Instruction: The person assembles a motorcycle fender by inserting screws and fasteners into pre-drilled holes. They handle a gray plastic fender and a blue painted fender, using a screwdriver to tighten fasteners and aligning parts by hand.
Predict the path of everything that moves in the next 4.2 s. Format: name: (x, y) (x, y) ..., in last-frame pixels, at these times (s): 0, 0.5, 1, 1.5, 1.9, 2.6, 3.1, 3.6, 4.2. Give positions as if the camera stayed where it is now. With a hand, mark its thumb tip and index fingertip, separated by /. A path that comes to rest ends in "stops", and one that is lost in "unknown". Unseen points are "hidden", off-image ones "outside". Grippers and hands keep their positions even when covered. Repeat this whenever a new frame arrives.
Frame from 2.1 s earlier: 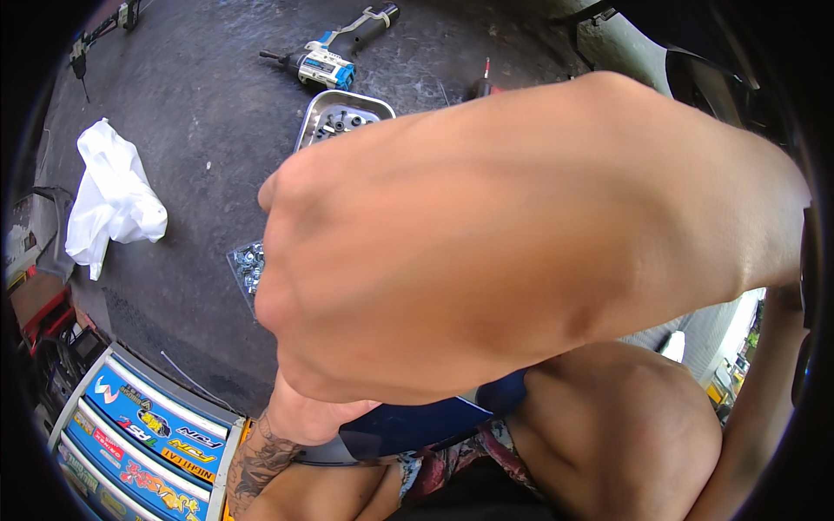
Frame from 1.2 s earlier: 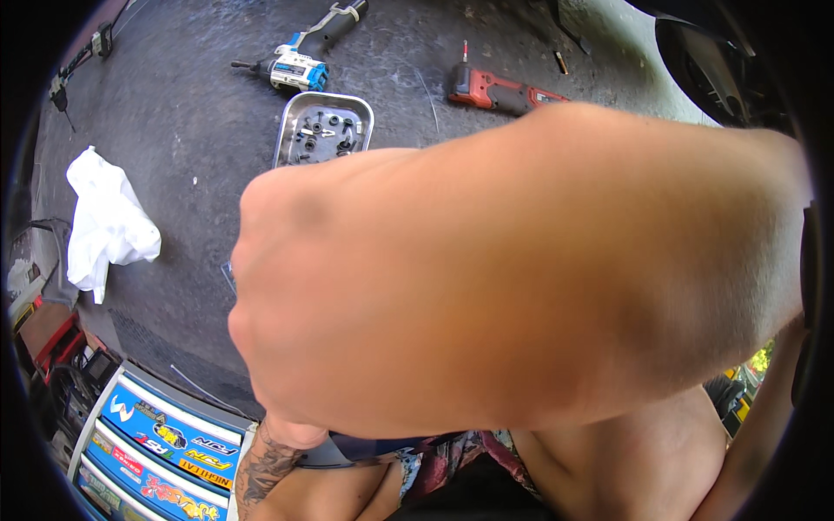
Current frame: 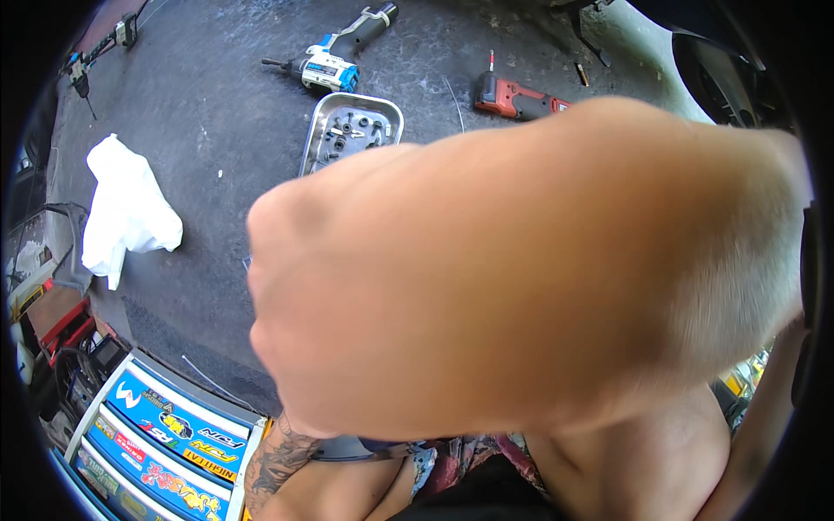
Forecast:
blue fender with gray underside: (365, 447) (267, 218) (142, 222) (163, 220) (161, 237) (186, 231) (179, 217) (148, 219) (125, 238)
thin screwdriver: hidden (301, 365) (294, 401) (298, 388) (281, 409) (299, 375) (226, 406) (226, 414) (228, 434)
round grommet fastener: hidden (268, 359) (262, 417) (273, 404) (266, 417) (225, 405) (204, 397) (222, 414) (220, 436)
left hand: (390, 362)/(368, 341) (267, 376)/(227, 356) (302, 431)/(208, 402) (312, 417)/(220, 397) (310, 417)/(218, 412) (294, 375)/(207, 392) (208, 406)/(173, 404) (264, 419)/(191, 428) (270, 429)/(179, 444)
right hand: (429, 298)/(372, 291) (363, 376)/(278, 343) (386, 387)/(281, 400) (413, 398)/(297, 384) (383, 428)/(305, 391) (359, 405)/(291, 368) (279, 418)/(233, 405) (304, 415)/(241, 418) (326, 452)/(238, 427)

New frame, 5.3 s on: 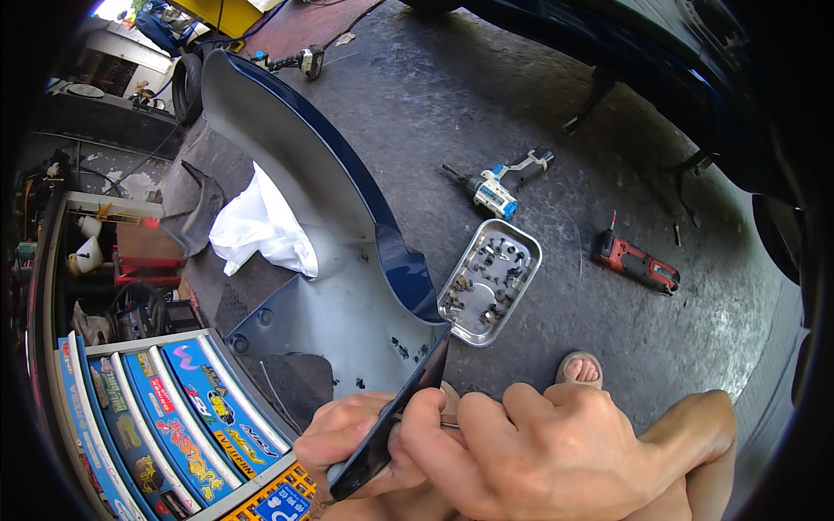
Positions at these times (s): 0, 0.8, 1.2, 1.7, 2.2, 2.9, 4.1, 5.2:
blue fender with gray underside: (352, 274) (340, 281) (376, 273) (363, 277) (354, 276) (344, 268) (509, 377) (561, 380)
thin screwdriver: (450, 423) (439, 419) (389, 424) (390, 426) (379, 430) hidden (559, 410) (662, 370)
round grommet fastener: hidden (338, 393) (352, 424) (362, 430) (358, 435) hidden (476, 406) (600, 400)
left hand: (451, 457)/(380, 421) (359, 395)/(297, 385) (350, 438)/(303, 405) (369, 455)/(347, 417) (350, 448)/(330, 419) (409, 391)/(360, 397) (468, 410)/(461, 374) (542, 431)/(563, 412)
right hand: (472, 436)/(449, 402) (493, 433)/(472, 409) (444, 443)/(441, 432) (456, 439)/(418, 422) (429, 450)/(436, 441) (426, 419)/(456, 413) (520, 425)/(512, 402) (624, 392)/(637, 375)

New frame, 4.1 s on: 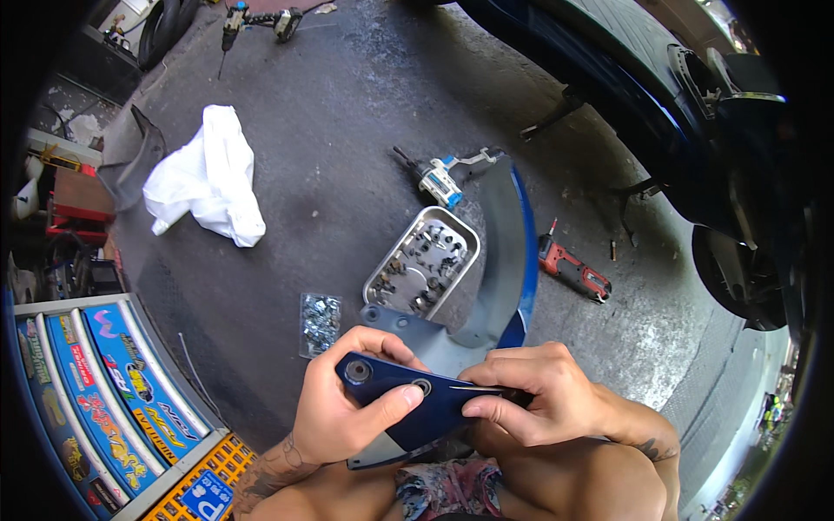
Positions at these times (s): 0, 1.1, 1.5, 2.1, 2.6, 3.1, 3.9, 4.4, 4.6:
blue fender with gray underside: (456, 358) (505, 366) (530, 400) (550, 413) (539, 408) (531, 400) stops
thin screwdriver: (508, 393) (608, 360) (624, 350) (588, 339) (577, 337) (564, 336) (554, 336) stops
round grommet fastener: (422, 387) (547, 386) (590, 369) (562, 345) (545, 342) (529, 340) (517, 341) stops
left hand: (414, 391)/(405, 353) (490, 415)/(510, 397) (420, 330)/(422, 319) (392, 272)/(394, 267) (413, 303)/(414, 287) (408, 275)/(410, 268) (373, 295)/(387, 286) (423, 251)/(425, 240) (420, 251)/(421, 239)
right hand: (467, 409)/(459, 385) (572, 379)/(580, 366) (603, 366)/(603, 372) (580, 343)/(580, 365) (565, 341)/(567, 366) (548, 340)/(551, 361) stops

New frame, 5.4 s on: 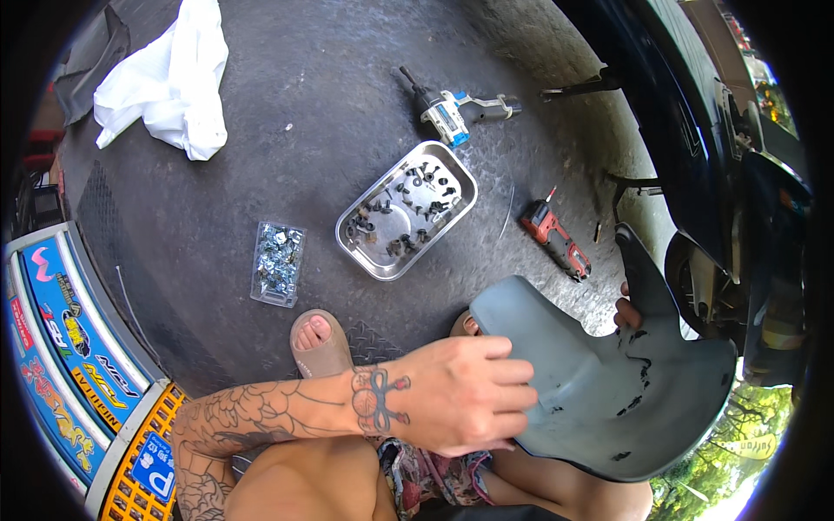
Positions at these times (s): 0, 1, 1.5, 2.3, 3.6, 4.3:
blue fender with gray underside: (606, 384) (535, 305) (470, 315) (528, 330) (529, 356) (537, 353)
thin screwdriver: hidden hidden (567, 330) (595, 321) (600, 339) (612, 336)
round grommet fastener: hidden hidden hidden (338, 295) (428, 325) (441, 342)
left hand: (497, 447)/(496, 421) (506, 330)/(480, 335) (450, 282)/(436, 320) (340, 305)/(350, 294) (411, 337)/(430, 311) (418, 345)/(442, 309)
right hand: (640, 281)/(623, 295) (586, 314)/(585, 244) (495, 394)/(532, 263) (536, 361)/(571, 270) (542, 400)/(550, 295) (548, 403)/(565, 287)

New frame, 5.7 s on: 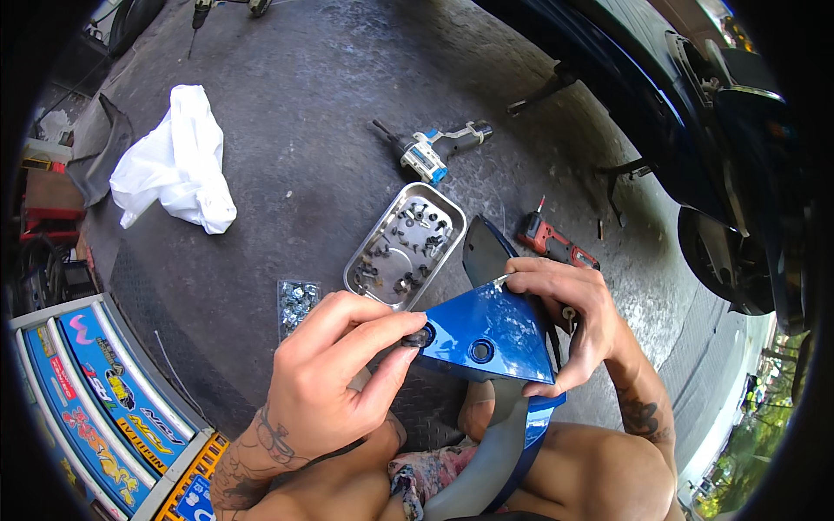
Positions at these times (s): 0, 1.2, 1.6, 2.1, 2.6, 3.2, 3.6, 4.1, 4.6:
thin screwdriver: (568, 315) (568, 327) (569, 325) (572, 328) (576, 328) (575, 329) (573, 332) (571, 303) (551, 325)
round grommet fastener: (417, 337) (405, 346) (398, 347) (397, 348) (402, 356) (381, 357) (410, 353) (424, 338) (444, 329)
left hand: (404, 353)/(415, 320) (381, 352)/(390, 332) (377, 343)/(385, 329) (375, 349)/(388, 335) (395, 368)/(396, 343) (367, 349)/(378, 333) (402, 351)/(401, 335) (417, 348)/(435, 318) (450, 361)/(451, 314)

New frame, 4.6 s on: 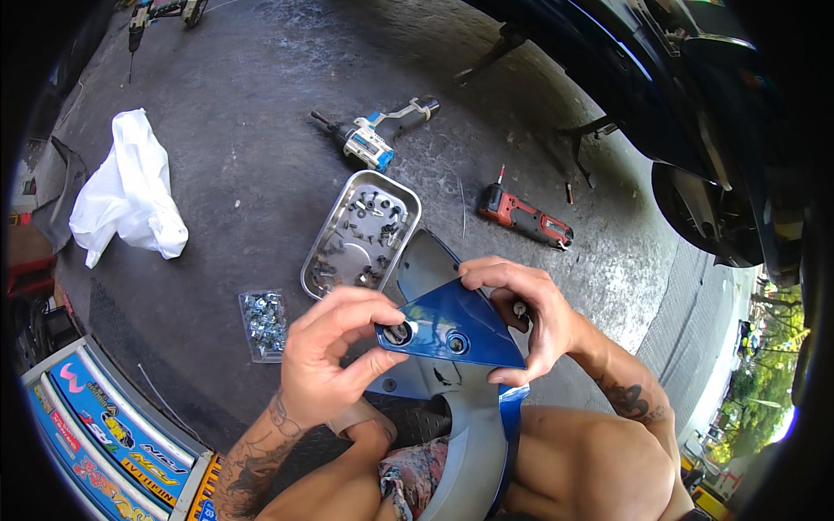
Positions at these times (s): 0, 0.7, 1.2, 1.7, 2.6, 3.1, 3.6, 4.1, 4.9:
blue fender with gray underside: (469, 358) (493, 247) (339, 330) (341, 413) (348, 404) (338, 395) (312, 393) (253, 353) (269, 366)
thin screwdriver: (520, 310) (603, 294) (613, 371) (464, 388) (444, 425) (478, 426) (479, 416) (449, 415) (444, 397)
round grommet fastener: (388, 384) (367, 306) (350, 231) (388, 372) (396, 359) (390, 350) (359, 349) (294, 269) (306, 299)
round grommet fastener: (397, 332) (440, 76) (291, 368) (410, 440) (423, 438) (433, 438) (420, 430) (388, 417) hidden
left hand: (410, 365)/(402, 315) (425, 111)/(448, 118) (298, 378)/(312, 356) (401, 452)/(407, 428) (408, 450)/(416, 426) (424, 451)/(421, 418) (418, 446)/(413, 410) (384, 424)/(371, 377) (387, 420)/(385, 383)
right hand: (493, 380)/(466, 285) (446, 356)/(606, 160) (510, 431)/(510, 346) (432, 417)/(417, 397) (480, 409)/(476, 417) (488, 446)/(457, 415) (479, 443)/(442, 418) (472, 445)/(428, 417) (470, 414)/(431, 394)

